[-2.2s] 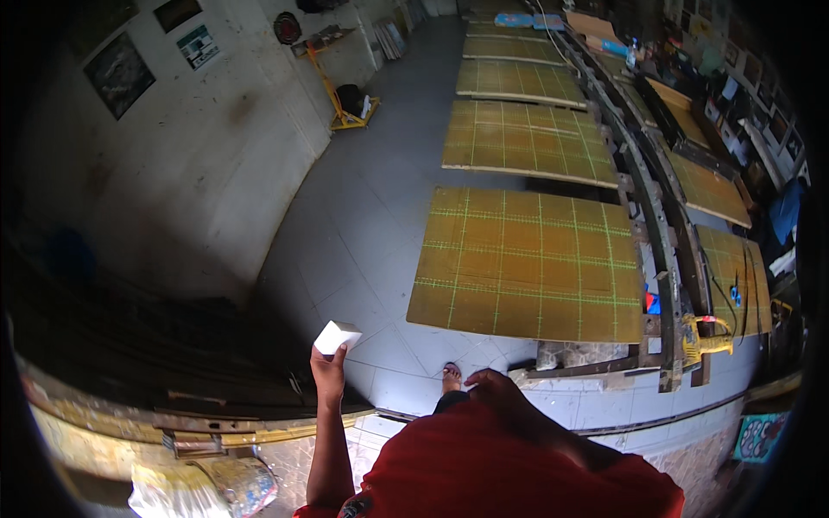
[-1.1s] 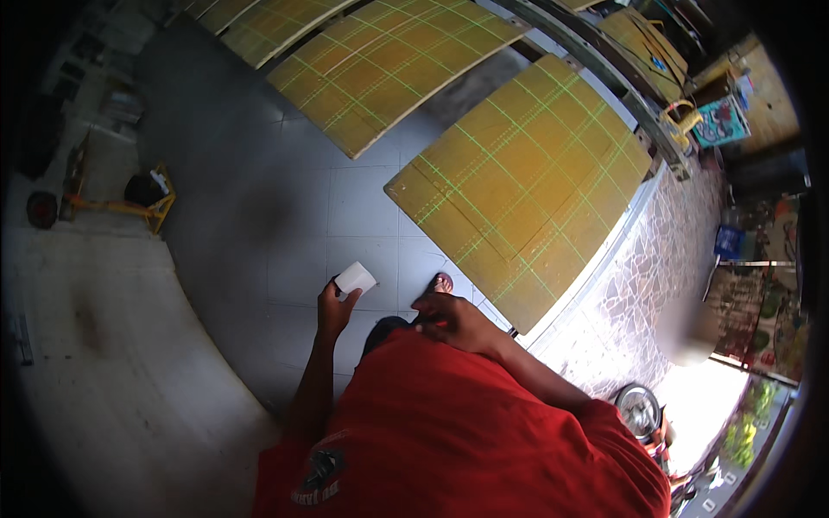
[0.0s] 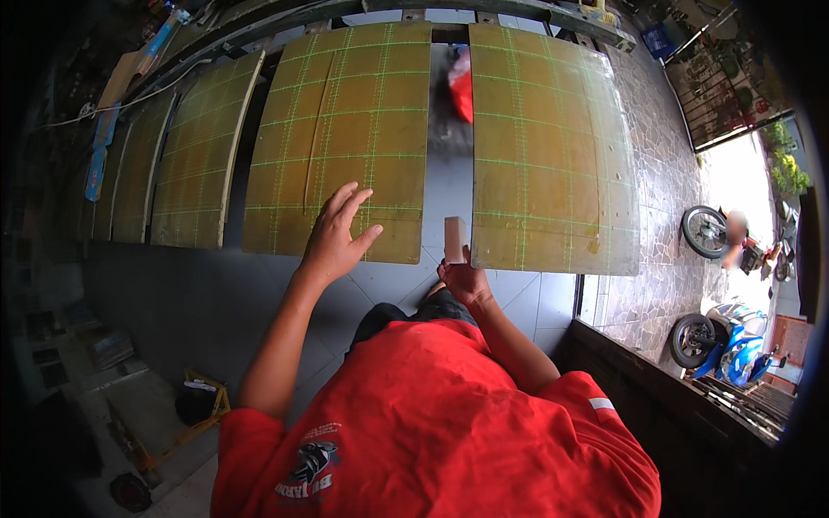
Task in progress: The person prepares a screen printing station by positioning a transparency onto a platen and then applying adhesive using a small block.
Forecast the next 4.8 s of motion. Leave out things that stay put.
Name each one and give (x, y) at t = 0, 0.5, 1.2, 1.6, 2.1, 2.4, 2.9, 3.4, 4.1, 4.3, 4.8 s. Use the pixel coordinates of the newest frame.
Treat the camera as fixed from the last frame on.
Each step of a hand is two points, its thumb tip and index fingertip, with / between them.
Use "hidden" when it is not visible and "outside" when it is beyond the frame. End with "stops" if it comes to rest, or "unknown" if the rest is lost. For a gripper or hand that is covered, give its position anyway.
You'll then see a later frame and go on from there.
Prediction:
small white rectangular block: (455, 240) (453, 231) (446, 200) (445, 193) (441, 189) (445, 181) (441, 222) (450, 208) (458, 226) (464, 197) (452, 212)
left hand: (378, 227)/(367, 190) (408, 208)/(419, 143) (403, 218)/(414, 149) unknown
right hand: (467, 245)/(453, 247) (465, 232)/(451, 228) (460, 210)/(451, 202) (454, 203)/(446, 196) (458, 195)/(446, 186) (458, 190)/(448, 183) (454, 217)/(447, 207) (463, 211)/(453, 201) (463, 222)/(456, 213) (466, 205)/(463, 200) (458, 217)/(452, 211)

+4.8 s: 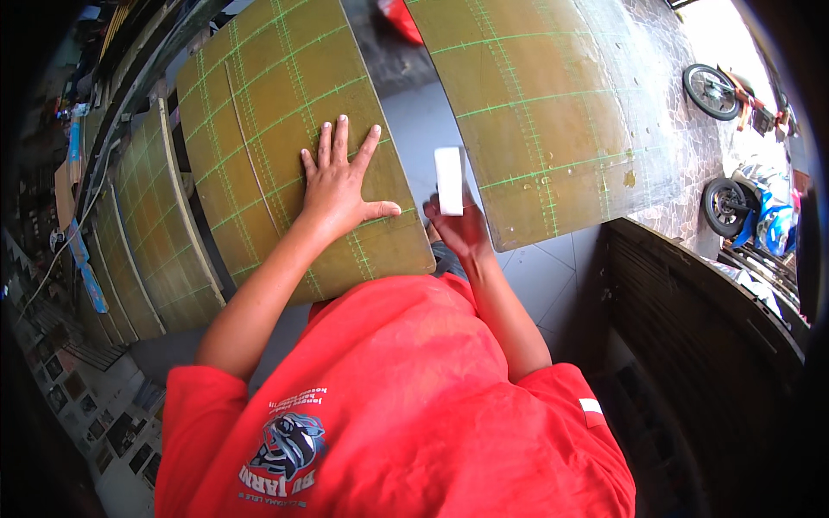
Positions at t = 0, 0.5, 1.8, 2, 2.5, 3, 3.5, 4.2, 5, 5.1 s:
small white rectangular block: (449, 180) (425, 158) (427, 112) (435, 146) (434, 116) (476, 260) (567, 284) (437, 87) (417, 121) (387, 39)
right hand: (459, 184)/(450, 179) (442, 157)/(426, 149) (448, 121)/(433, 108) (449, 142)/(434, 136) (445, 128)/(433, 126) (491, 263)/(479, 255) (557, 297)/(583, 282) (444, 114)/(463, 104) (427, 136)/(441, 116) (408, 67)/(422, 49)

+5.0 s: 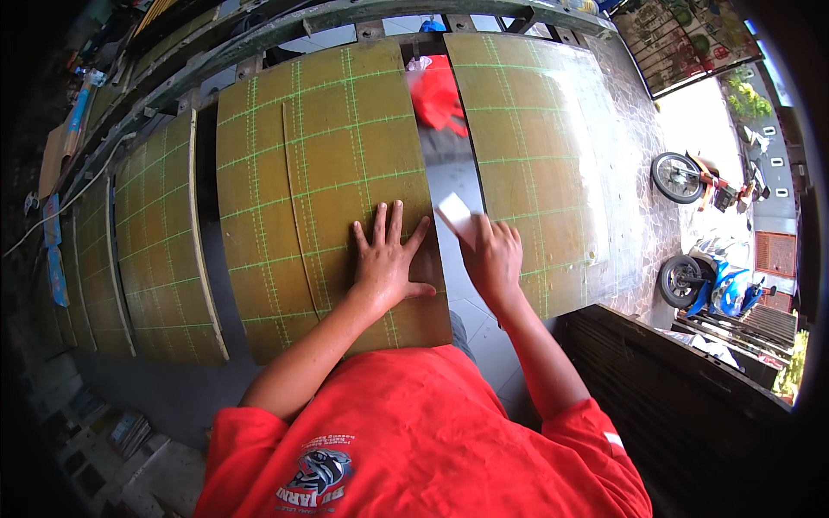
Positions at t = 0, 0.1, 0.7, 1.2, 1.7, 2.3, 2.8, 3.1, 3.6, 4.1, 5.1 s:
small white rectangular block: (456, 216) (445, 137) (429, 83) (456, 243) (439, 73) (514, 306) (457, 279) (434, 184) (428, 169) (433, 181) (435, 162)
left hand: (430, 293)/(424, 219) (433, 293)/(428, 219) (434, 294)/(428, 218) (435, 292)/(427, 219) (433, 291)/(427, 216) (429, 288)/(423, 213) (406, 262)/(409, 196) (388, 232)/(405, 149) stops
right hand: (461, 230)/(476, 216) (456, 167)/(472, 154) (438, 103)/(452, 94) (468, 248)/(477, 238) (452, 89)/(456, 73) (509, 323)/(519, 304) (468, 291)/(459, 284) (445, 205)/(436, 195) (441, 186)/(427, 173) (443, 190)/(430, 178) (447, 176)/(437, 161)

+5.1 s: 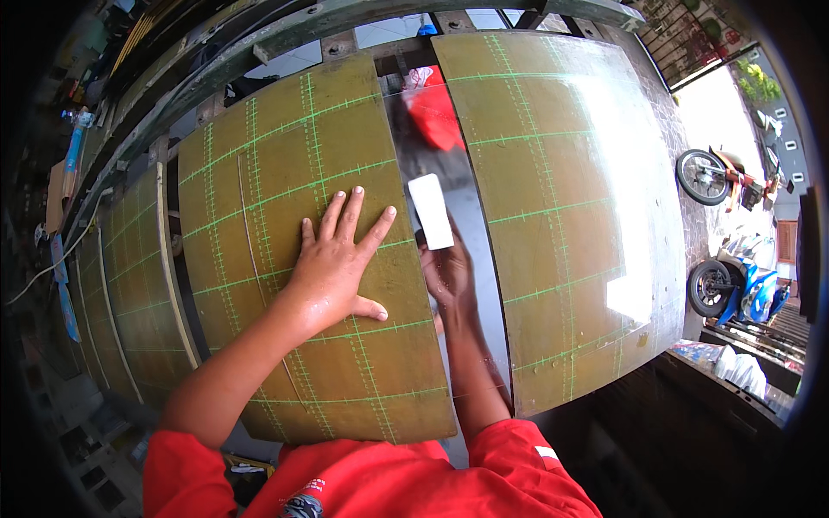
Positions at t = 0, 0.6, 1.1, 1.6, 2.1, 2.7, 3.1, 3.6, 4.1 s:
small white rectangular block: (430, 211) (439, 224) (399, 126) (451, 226) (450, 317) (436, 287) (437, 259) (441, 258) (436, 240)
right hand: (447, 230)/(434, 208) (452, 239)/(443, 217) (415, 146)/(406, 135) (458, 243)/(444, 226) (440, 315)/(443, 286) (451, 282)/(433, 260) (446, 270)/(434, 247) (447, 262)/(434, 244) (432, 276)/(430, 245)

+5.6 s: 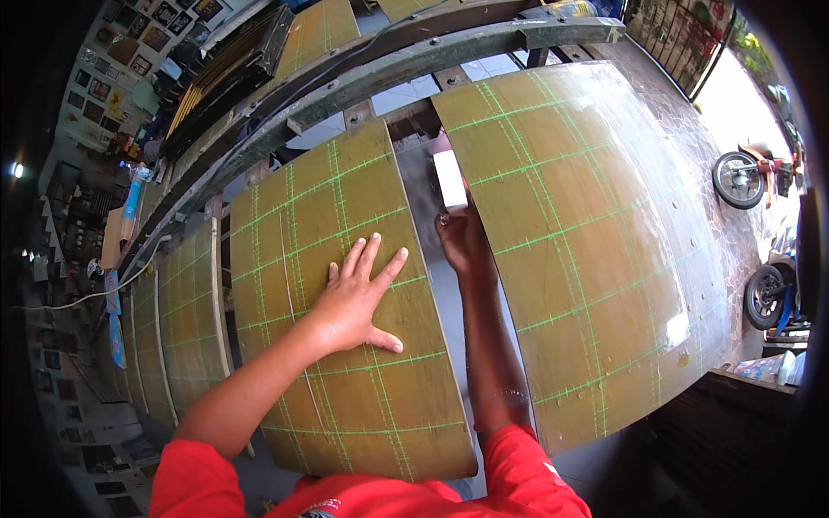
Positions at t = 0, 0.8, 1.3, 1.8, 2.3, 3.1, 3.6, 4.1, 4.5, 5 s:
small white rectangular block: (449, 180) (451, 181) (446, 162) (499, 345) (512, 363) (487, 387) (570, 463) (499, 263) (508, 352) (441, 156)
right hand: (462, 201)/(463, 190) (468, 204)/(460, 188) (459, 192)/(455, 181) (491, 355)/(487, 337) (535, 376)/(518, 361) (504, 398)/(490, 379) (564, 484)/(604, 448) (510, 303)/(512, 267) (521, 370)/(520, 339) (459, 185)/(456, 154)

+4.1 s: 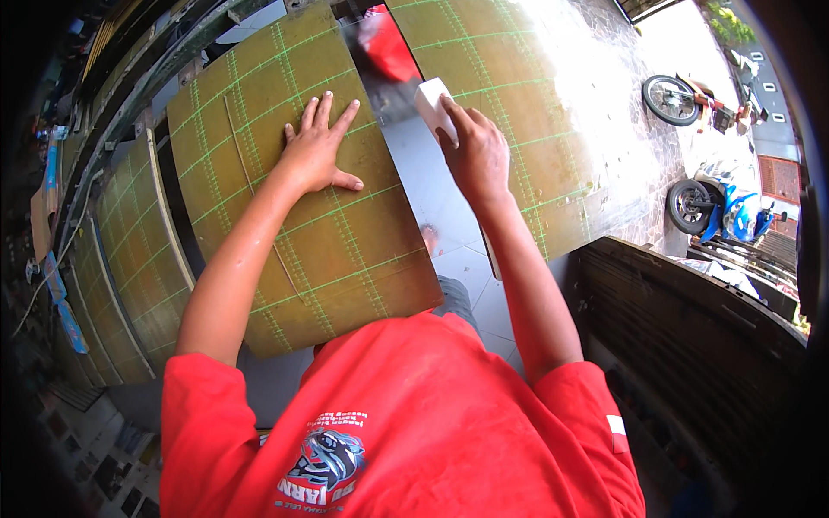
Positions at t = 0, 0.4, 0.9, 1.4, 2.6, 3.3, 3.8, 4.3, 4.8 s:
small white rectangular block: (435, 109) (450, 181) (377, 30) (380, 12) (342, 20) (365, 41) (468, 274) (405, 187) (587, 279)
right hand: (447, 141)/(447, 111) (463, 198)/(460, 168) (393, 52)/(391, 28) (389, 37)/(390, 13) (358, 38)/(353, 13) (396, 46)/(381, 35) (494, 275)/(483, 248) (439, 196)/(422, 182) (597, 301)/(589, 279)

